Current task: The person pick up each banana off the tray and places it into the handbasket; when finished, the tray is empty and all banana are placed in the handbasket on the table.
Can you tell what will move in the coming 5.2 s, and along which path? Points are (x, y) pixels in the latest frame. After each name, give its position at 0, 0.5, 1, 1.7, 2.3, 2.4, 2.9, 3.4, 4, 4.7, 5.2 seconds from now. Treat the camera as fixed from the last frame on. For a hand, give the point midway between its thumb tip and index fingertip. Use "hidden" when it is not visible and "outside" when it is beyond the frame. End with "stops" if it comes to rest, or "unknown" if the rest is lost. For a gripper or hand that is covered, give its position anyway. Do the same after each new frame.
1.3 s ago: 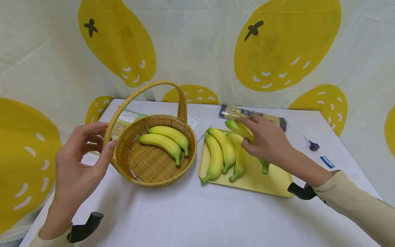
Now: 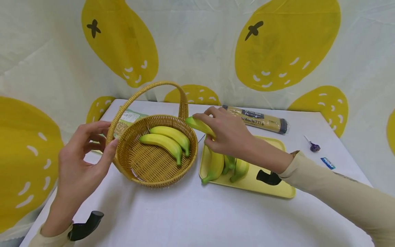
yellow banana with green tips: (209, 130) (195, 132) (179, 137) (165, 141) (159, 146) (159, 147) (156, 152) stops
right hand: (205, 126) (189, 128) (174, 132) (158, 136) (150, 143) (150, 145) (146, 151) (146, 146) (166, 141) (201, 136) (217, 140)

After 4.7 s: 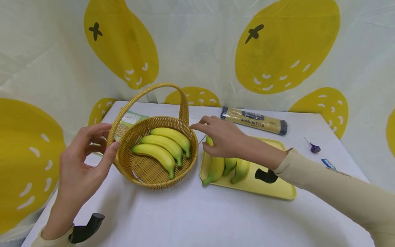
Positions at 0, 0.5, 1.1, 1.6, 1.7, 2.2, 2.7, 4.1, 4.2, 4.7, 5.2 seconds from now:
yellow banana with green tips: (243, 163) (243, 163) (243, 163) (241, 154) (241, 154) (243, 151) (246, 148) (248, 140) (248, 140) (245, 136) (235, 130)
right hand: (201, 136) (217, 139) (237, 144) (241, 149) (241, 150) (245, 150) (248, 147) (252, 141) (252, 140) (248, 137) (239, 131)

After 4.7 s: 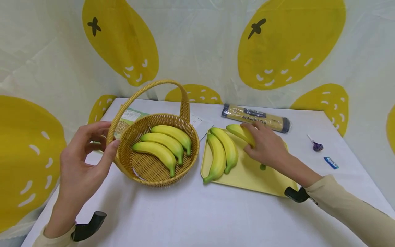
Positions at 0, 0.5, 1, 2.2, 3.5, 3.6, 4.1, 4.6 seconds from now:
yellow banana with green tips: (249, 137) (240, 131) (228, 129) (187, 130) (155, 151) (154, 152) (148, 161) (148, 163)
right hand: (250, 135) (241, 130) (229, 127) (188, 127) (152, 150) (150, 152) (145, 159) (148, 154)

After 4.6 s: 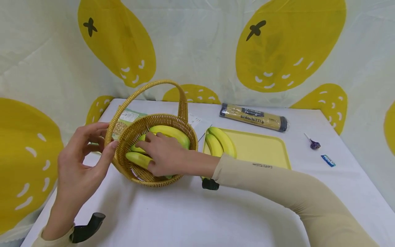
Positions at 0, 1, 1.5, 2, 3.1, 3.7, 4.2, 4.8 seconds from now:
yellow banana with green tips: (226, 145) (226, 145) (226, 145) (226, 145) (227, 145) (228, 143) (231, 142) (232, 139)
right hand: (147, 155) (179, 139) (199, 137) (216, 137) (226, 143) (226, 141) (230, 140) (232, 137)

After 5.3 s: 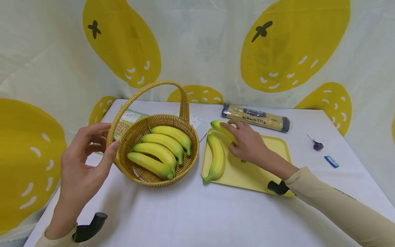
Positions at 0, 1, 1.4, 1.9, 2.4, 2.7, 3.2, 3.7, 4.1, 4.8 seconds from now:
yellow banana with green tips: (231, 135) (222, 129) (216, 128) (205, 129) (192, 130) (182, 131) (174, 132) (174, 135) (174, 135) (177, 137)
right hand: (232, 133) (221, 127) (214, 126) (203, 129) (190, 131) (181, 130) (172, 130) (171, 133) (173, 129) (200, 129)

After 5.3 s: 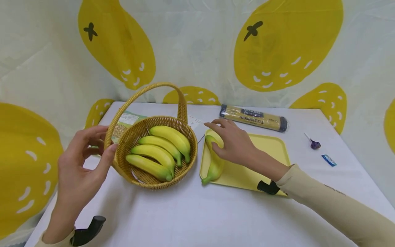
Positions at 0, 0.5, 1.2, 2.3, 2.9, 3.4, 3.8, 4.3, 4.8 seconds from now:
yellow banana with green tips: (217, 160) (217, 160) (219, 158) (233, 151) (240, 150) (242, 148) (242, 145) (240, 140) (235, 135)
right hand: (212, 134) (213, 144) (215, 148) (230, 146) (237, 144) (240, 143) (241, 139) (237, 133) (231, 129)

